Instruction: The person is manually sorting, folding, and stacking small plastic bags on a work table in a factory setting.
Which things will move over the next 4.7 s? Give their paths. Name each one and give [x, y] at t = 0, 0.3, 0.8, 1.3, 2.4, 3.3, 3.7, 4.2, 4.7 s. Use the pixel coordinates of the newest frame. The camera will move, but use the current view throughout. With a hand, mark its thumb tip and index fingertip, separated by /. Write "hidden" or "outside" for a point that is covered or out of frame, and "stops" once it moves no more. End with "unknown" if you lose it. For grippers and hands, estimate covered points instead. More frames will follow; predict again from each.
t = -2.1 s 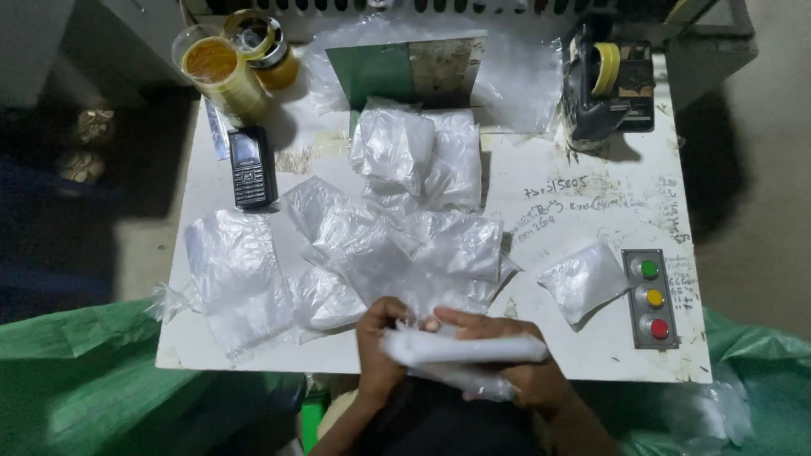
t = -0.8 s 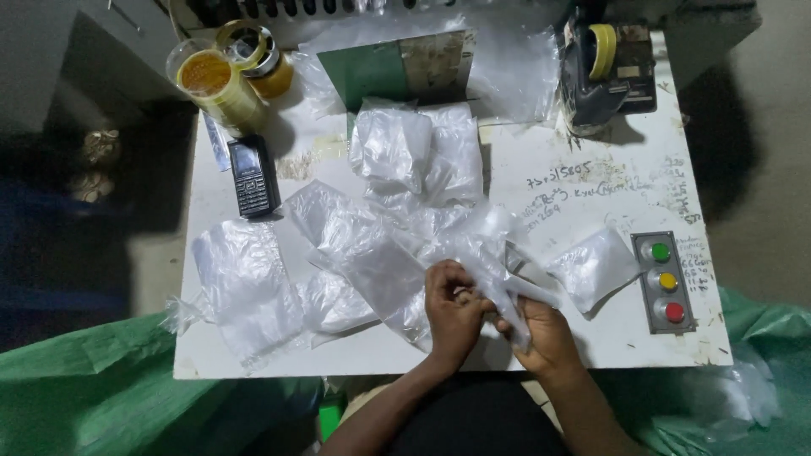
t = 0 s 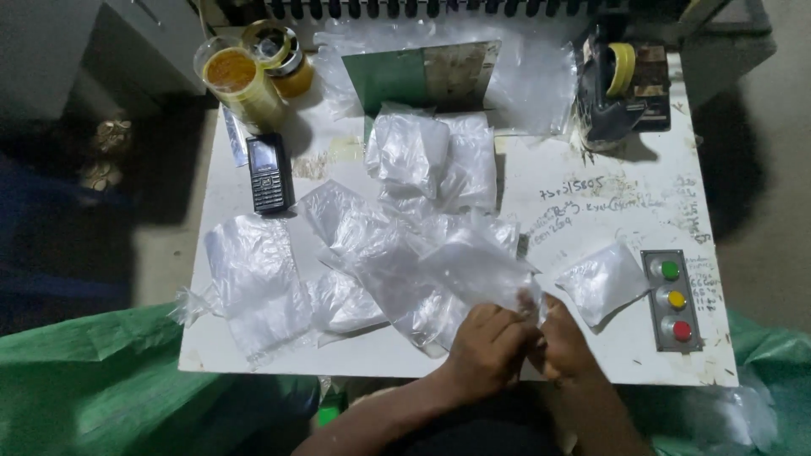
folded bundle of clear plastic bags: [484, 276] [487, 281] [427, 334] [429, 335] [496, 322] [446, 336] [450, 353] [445, 340] [443, 342]
left hand: [533, 334]/[532, 333] [498, 326]/[458, 292] [418, 311]/[409, 294] [413, 309]/[403, 293] [436, 329]/[449, 290] [434, 332]/[418, 311] [436, 336]/[437, 322] [440, 327]/[430, 307] [433, 324]/[425, 311]
right hand: [525, 301]/[519, 291] [526, 283]/[496, 267] [690, 101]/[694, 93] [671, 82]/[686, 82] [496, 339]/[495, 315] [459, 339]/[468, 323] [444, 355]/[444, 338] [706, 118]/[702, 87] [672, 114]/[665, 75]

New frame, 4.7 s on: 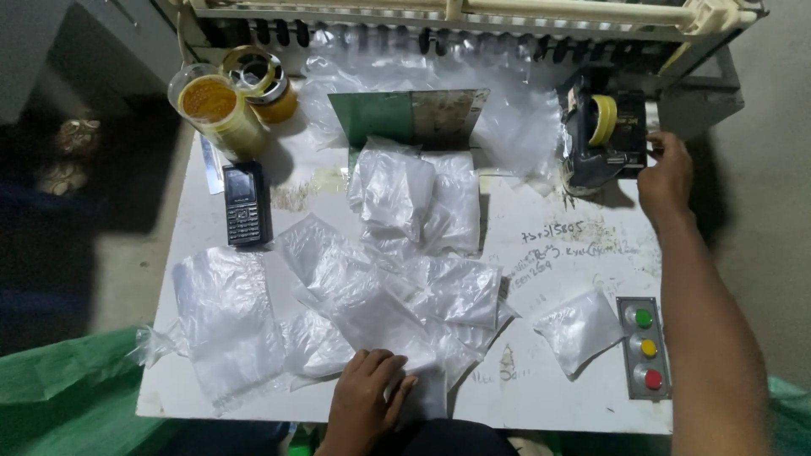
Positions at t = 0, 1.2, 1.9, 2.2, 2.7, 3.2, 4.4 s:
folded bundle of clear plastic bags: [421, 390] [424, 375] [433, 386] [434, 397] [406, 378] stops
left hand: [412, 378]/[404, 362] [411, 428]/[401, 386] [410, 369]/[405, 359] [408, 374]/[411, 380] [335, 215]/[310, 200] [313, 44]/[324, 83] [423, 296]/[445, 274]
right hand: [652, 175]/[647, 137] [454, 410]/[449, 369] [429, 363]/[430, 345] [438, 376]/[433, 370] [554, 194]/[562, 183] [554, 104]/[553, 126] [463, 335]/[451, 286]

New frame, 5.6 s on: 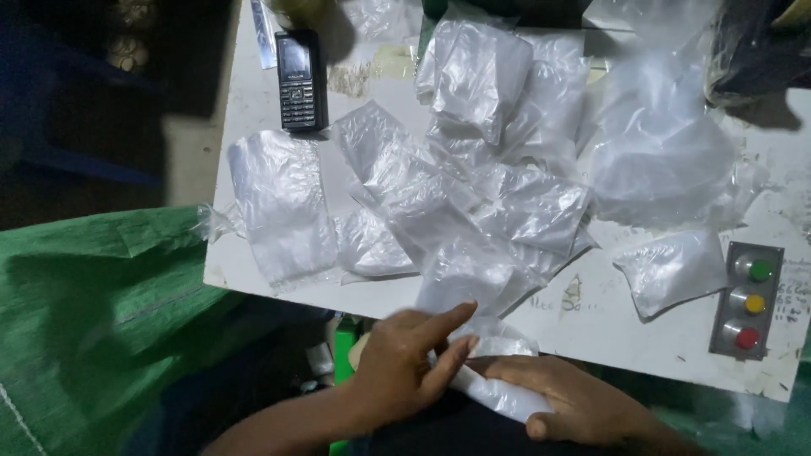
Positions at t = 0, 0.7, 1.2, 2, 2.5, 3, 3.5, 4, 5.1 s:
folded bundle of clear plastic bags: [501, 380] [576, 303] [504, 316] [695, 248] [463, 310] [471, 322] [564, 340] [576, 278] [511, 260]
left hand: [474, 347]/[481, 301] [457, 242]/[479, 247] [523, 284]/[527, 266] [402, 248]/[413, 260] [421, 282]/[413, 261] [458, 274]/[450, 275] [495, 272]/[481, 283] [512, 267]/[515, 257] [491, 264]/[477, 260]
right hand: [525, 423]/[470, 382] [591, 327]/[579, 306] [550, 311]/[553, 286] [695, 273]/[659, 299] [552, 339]/[491, 293] [566, 266]/[551, 217] [598, 298]/[588, 288] [574, 271]/[589, 246] [572, 271]/[534, 261]

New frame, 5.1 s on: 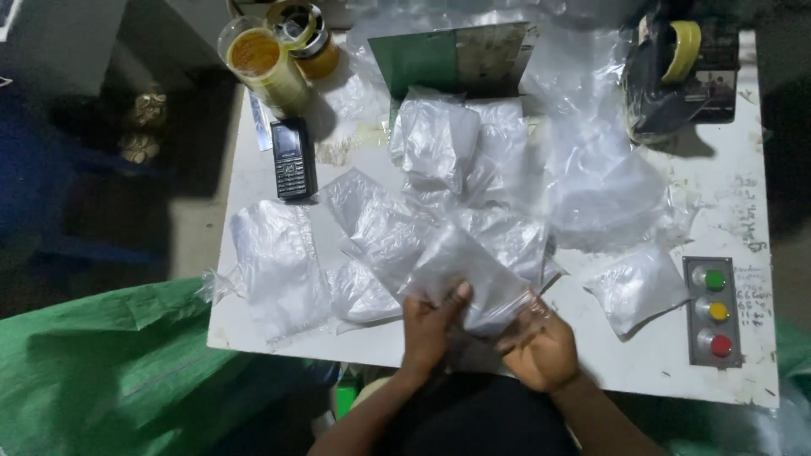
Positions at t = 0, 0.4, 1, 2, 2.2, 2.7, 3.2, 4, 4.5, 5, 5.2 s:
folded bundle of clear plastic bags: [471, 279] [452, 306] stops
loose stack of clear plastic bags: [606, 187] [606, 187] [624, 212] [511, 282] [506, 283] [503, 298] [520, 411] [476, 404] [497, 404] [531, 325] [521, 325]
left hand: [468, 292]/[456, 292] [449, 256]/[402, 227] [569, 276]/[544, 260] [515, 326]/[510, 292] [509, 311]/[502, 282] [498, 322]/[492, 283] [511, 396]/[517, 397] [446, 363]/[452, 339] [477, 322]/[525, 339] [513, 303]/[523, 291] [484, 314]/[483, 289]
right hand: [541, 292]/[507, 287] [599, 243]/[601, 197] [621, 229]/[630, 222] [562, 272]/[551, 242] [578, 257]/[566, 240] [578, 255]/[561, 249] [559, 407]/[524, 385] [525, 442]/[466, 414] [540, 396]/[489, 386] [529, 337]/[553, 295] [523, 331]/[538, 289]

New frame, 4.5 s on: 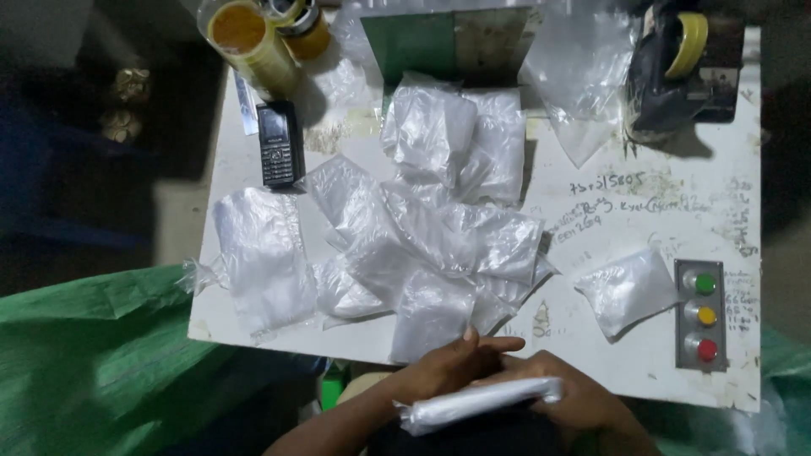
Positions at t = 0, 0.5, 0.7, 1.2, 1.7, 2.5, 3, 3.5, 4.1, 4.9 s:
loose stack of clear plastic bags: [482, 403] [519, 323] [510, 323] [514, 325] [568, 327] [504, 326] [514, 363] [588, 348] [514, 344] [500, 346]
left hand: [465, 319]/[513, 335] [501, 302]/[513, 288] [471, 312]/[472, 286] [252, 280]/[253, 283] [399, 278]/[433, 279] [388, 325]/[385, 324] [419, 306]/[409, 307] [467, 294]/[454, 259] [439, 297]/[431, 275] [416, 321]/[404, 326]
right hand: [525, 397]/[475, 383] [517, 335]/[543, 292] [511, 327]/[528, 285] [526, 337]/[523, 306] [599, 327]/[586, 323] [511, 333]/[502, 302] [548, 352]/[518, 332] [648, 355]/[621, 335] [528, 357]/[521, 340] [523, 356]/[510, 329]

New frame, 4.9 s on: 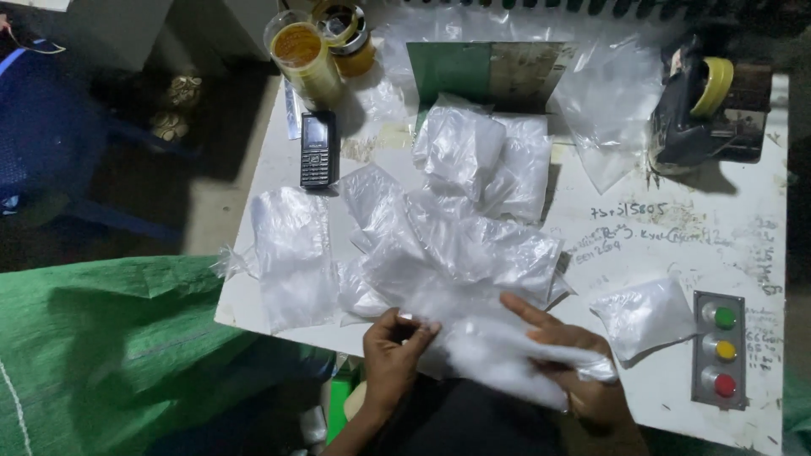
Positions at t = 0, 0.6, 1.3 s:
loose stack of clear plastic bags: [513, 355] [508, 327] [503, 274]
left hand: [432, 326]/[421, 330] [486, 308]/[492, 270] [542, 333]/[545, 322]
right hand: [536, 364]/[525, 335] [528, 357]/[512, 321] [535, 330]/[541, 308]

